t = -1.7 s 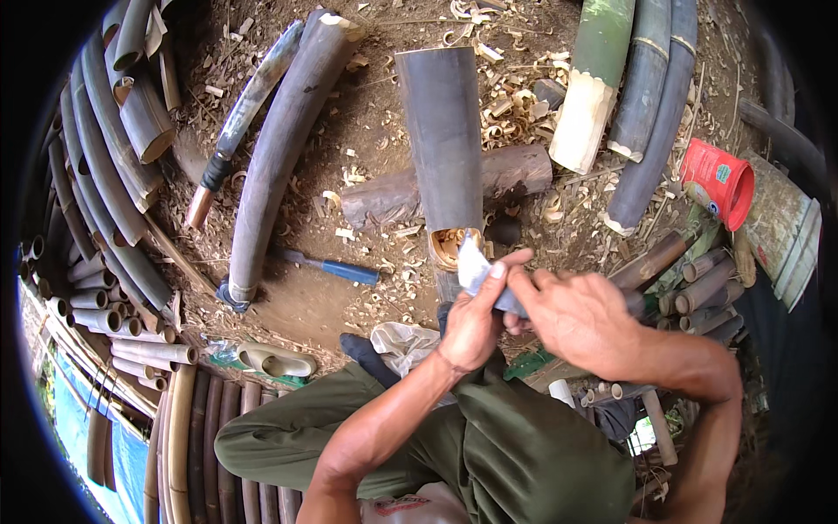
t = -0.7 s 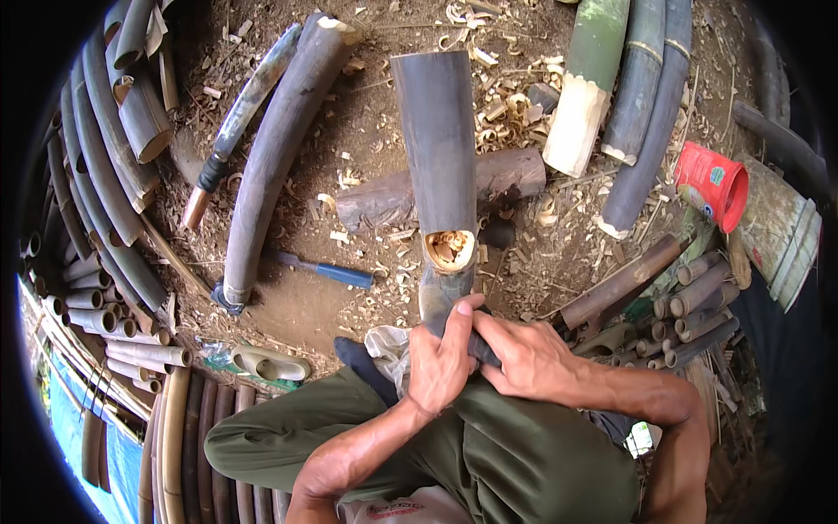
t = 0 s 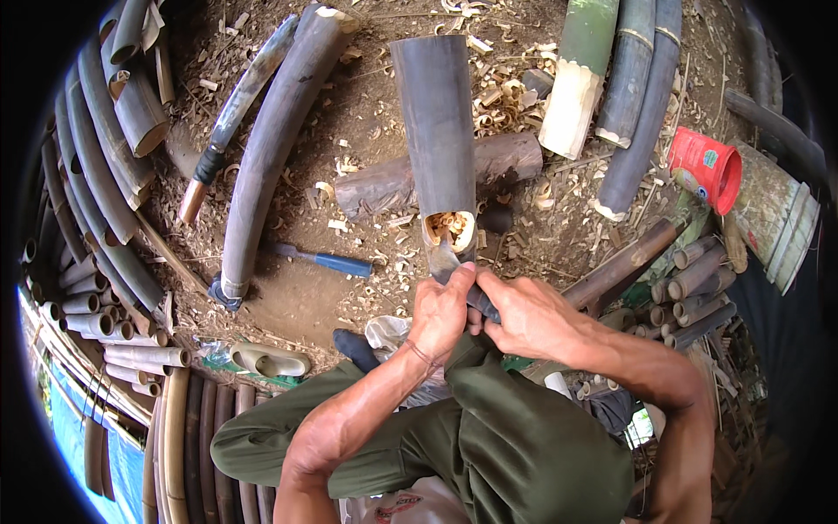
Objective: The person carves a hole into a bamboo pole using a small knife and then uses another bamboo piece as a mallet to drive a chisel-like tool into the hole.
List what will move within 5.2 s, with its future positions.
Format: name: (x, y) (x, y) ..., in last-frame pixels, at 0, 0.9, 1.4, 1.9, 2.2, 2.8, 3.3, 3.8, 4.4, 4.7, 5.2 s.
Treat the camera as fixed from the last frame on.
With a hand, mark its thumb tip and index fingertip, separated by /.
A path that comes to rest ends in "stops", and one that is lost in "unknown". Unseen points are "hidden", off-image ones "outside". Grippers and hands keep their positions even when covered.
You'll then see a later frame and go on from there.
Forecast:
curved carving knife: (469, 287) (485, 247) (448, 241) (495, 296) (402, 294) (409, 295) (426, 301) (468, 287) (409, 292) (469, 295) (434, 298)
left hand: (469, 265)/(485, 289) (496, 231)/(508, 255) (422, 236)/(463, 223) (465, 371)/(442, 311) (342, 325)/(345, 295) (346, 317)/(351, 296) (367, 332)/(372, 304) (466, 345)/(454, 310) (355, 320)/(363, 294) (439, 342)/(433, 315) (395, 337)/(391, 310)
right hand: (494, 320)/(488, 291) (520, 273)/(511, 242) (482, 251)/(483, 235) (487, 290)/(471, 289) (426, 286)/(398, 281) (424, 288)/(402, 278) (436, 297)/(419, 286) (461, 275)/(458, 282) (423, 286)/(403, 283) (455, 288)/(448, 290) (436, 284)/(424, 282)

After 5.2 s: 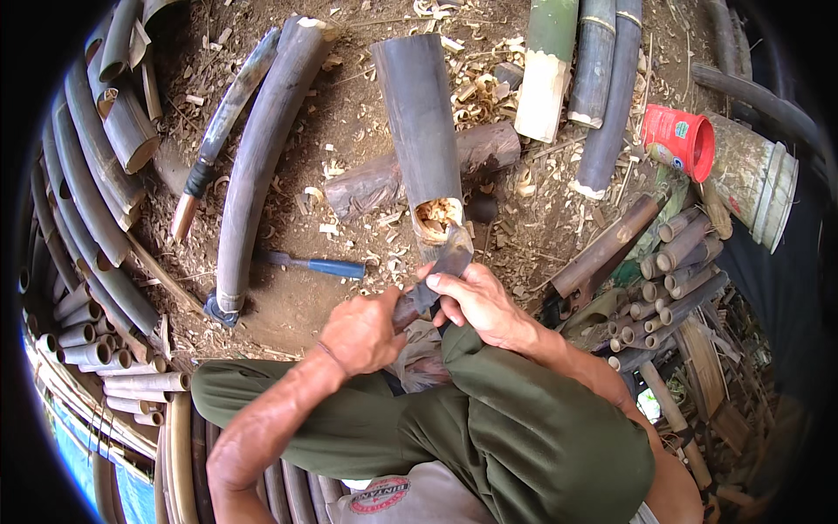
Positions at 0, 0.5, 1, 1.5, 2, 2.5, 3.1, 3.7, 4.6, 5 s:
curved carving knife: (431, 287) (459, 276) (443, 220) (441, 277) (526, 211) (532, 239) stops
blue-handled chisel: (314, 265) (314, 265) (314, 265) (314, 265) (317, 269) (294, 259) (357, 260) (379, 265) (398, 339) (400, 316)
green bamboo mallet: (549, 60) (549, 60) (549, 60) (549, 60) (549, 60) (586, 56) (766, 462) outside (659, 479) (657, 451)
left hand: (396, 331)/(389, 304) (463, 328)/(444, 295) (382, 206)/(373, 208) (434, 348)/(402, 318) (312, 265)/(315, 250) (281, 222)/(253, 209) (325, 223)/(318, 209) (399, 210)/(390, 180) (406, 291)/(400, 288) (408, 259)/(397, 256)
right hand: (432, 273)/(419, 273) (448, 281)/(447, 276) (456, 215)/(426, 202) (438, 290)/(424, 278) (518, 223)/(542, 205) (582, 78)/(563, 65) (726, 448)/(765, 318) (578, 396)/outside (603, 438)/(731, 315) (608, 418)/(716, 321)

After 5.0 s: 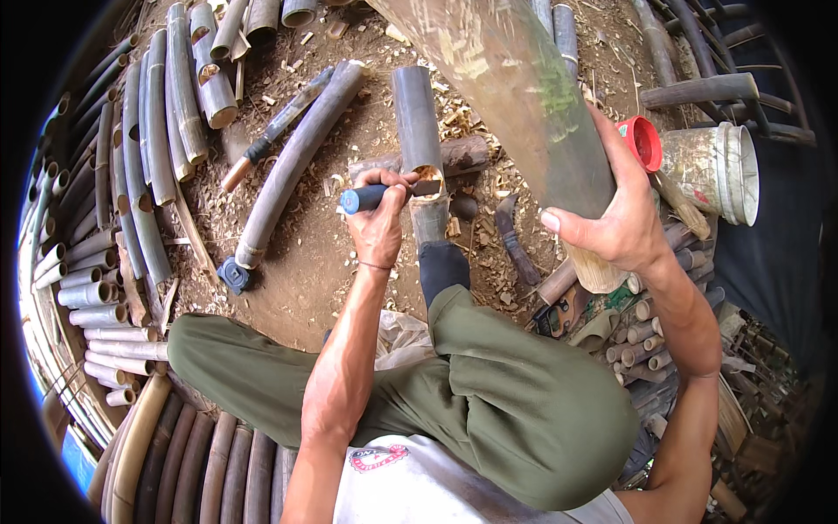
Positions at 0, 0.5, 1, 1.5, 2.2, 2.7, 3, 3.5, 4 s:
blue-handled chisel: (388, 195) (395, 177) (386, 160) (377, 143) (432, 129) (430, 128) (428, 130) (428, 134) (407, 107)
green bamboo mallet: (530, 105) (387, 104) (410, 108) (583, 102) (593, 105) (563, 37) outside (565, 30) (566, 12)
left hand: (399, 185)/(392, 180) (407, 157)/(408, 158) (439, 168)/(429, 150) (388, 100)/(378, 113) (469, 110)/(459, 120) (465, 112)/(455, 122) (459, 113)/(449, 122) (461, 120)/(454, 128) (443, 63)/(432, 79)
right hand: (553, 220)/(571, 99) (452, 105)/(372, 55) (515, 190)/(466, 94) (577, 244)/(595, 162) (604, 211)/(604, 174) (593, 125)/(587, 70) (545, 82)/(523, 15) (572, 62)/outside (605, 121)/(580, 83)

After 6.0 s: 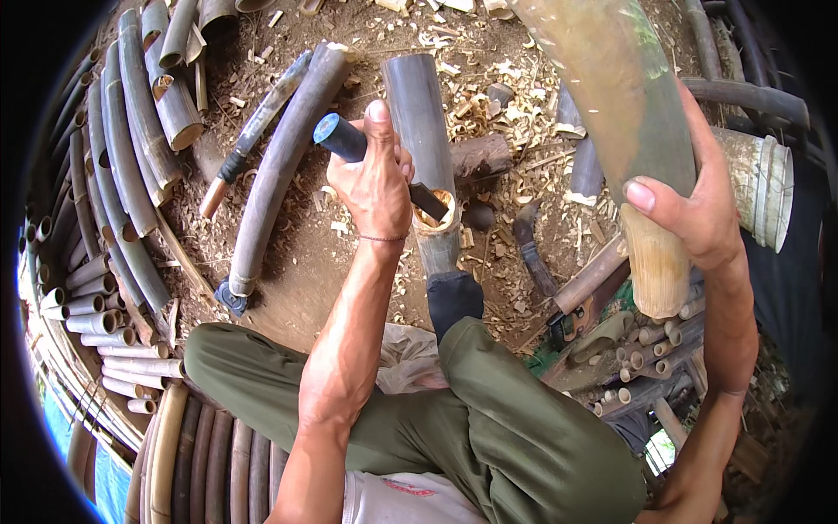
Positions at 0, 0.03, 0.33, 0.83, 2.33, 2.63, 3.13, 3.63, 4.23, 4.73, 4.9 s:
blue-handled chisel: (380, 168) (380, 168) (384, 166) (378, 176) (377, 175) (311, 171) (317, 187) stops
green bamboo mallet: (625, 111) (623, 111) (619, 107) (626, 111) (408, 171) (568, 286) hidden hidden hidden hidden hidden
dark bamboo pole with trimmed ends: (278, 164) (278, 164) (278, 164) (278, 164) (278, 164) (278, 164) (292, 153) (341, 185) (545, 218) outside outside
left hand: (376, 104)/(385, 131) (375, 106)/(384, 133) (381, 105)/(382, 129) (357, 116)/(364, 143) (398, 140)/(392, 148) (325, 175)/(298, 161) (293, 182)/(268, 140) (368, 294)/(372, 217) (516, 375)/(562, 190) unknown
right hand: (637, 186)/(641, 66) (637, 186)/(641, 66) (629, 176)/(635, 56) (635, 168)/(636, 50) (567, 220)/(536, 72) (568, 312)/(602, 237) unknown

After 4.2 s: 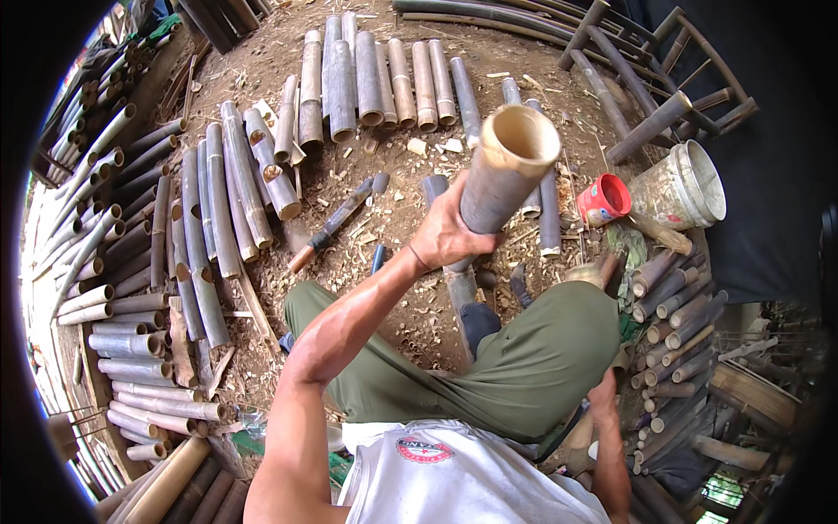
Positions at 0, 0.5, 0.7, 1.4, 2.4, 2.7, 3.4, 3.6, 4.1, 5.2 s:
curved carving knife: (520, 286) (520, 286) (520, 286) (520, 286) (520, 286) (520, 286) (520, 286) (520, 286) (492, 302) (494, 286)
green bamboo mallet: hidden (633, 198) (613, 169) (589, 210) (713, 229) (694, 207) (516, 315) (507, 321) stops
dark bamboo pole with trimmed ends: (492, 190) (551, 198) (546, 206) (548, 225) (564, 227) (559, 230) (432, 269) (384, 282) (479, 253) (466, 259)
left hand: (502, 241)/(492, 177) (566, 259)/(556, 153) (556, 257)/(559, 179) (550, 271)/(564, 198) (558, 268)/(565, 199) (551, 275)/(563, 199) (459, 280)/(459, 241) (446, 266)/(451, 246) (540, 309)/(491, 206) (505, 326)/(486, 211)
right hand: (573, 380)/(599, 345) (679, 343)/(731, 222) (674, 353)/(723, 203) (613, 356)/(678, 231) (643, 395)/(695, 267) (641, 389)/(677, 269) (516, 361)/(534, 323) (509, 336)/(517, 329) (502, 316)/(491, 294) (488, 272)/(481, 279)

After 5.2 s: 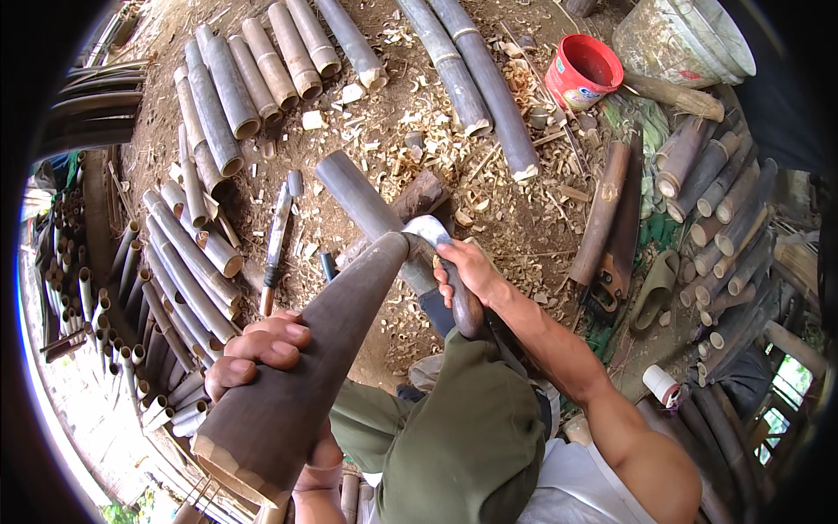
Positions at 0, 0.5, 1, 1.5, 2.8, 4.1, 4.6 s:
curved carving knife: (449, 266) (473, 290) hidden hidden hidden (512, 257) (517, 236)
dark bamboo pole with trimmed ends: (314, 354) (311, 362) (394, 313) (396, 276) (373, 328) (432, 119) (386, 65)
left hand: (342, 475)/(243, 365) (361, 453)/(251, 351) (356, 423)/(304, 314) (412, 309)/(327, 262) (416, 337)/(347, 288) (372, 229)/(372, 234) (407, 270)/(404, 273)
right hand: (439, 247)/(435, 256) (466, 267)/(459, 276) (527, 233)/(530, 193) (330, 459)/(229, 297) (379, 490)/(272, 412) (440, 202)/(455, 175) (538, 256)/(549, 218)

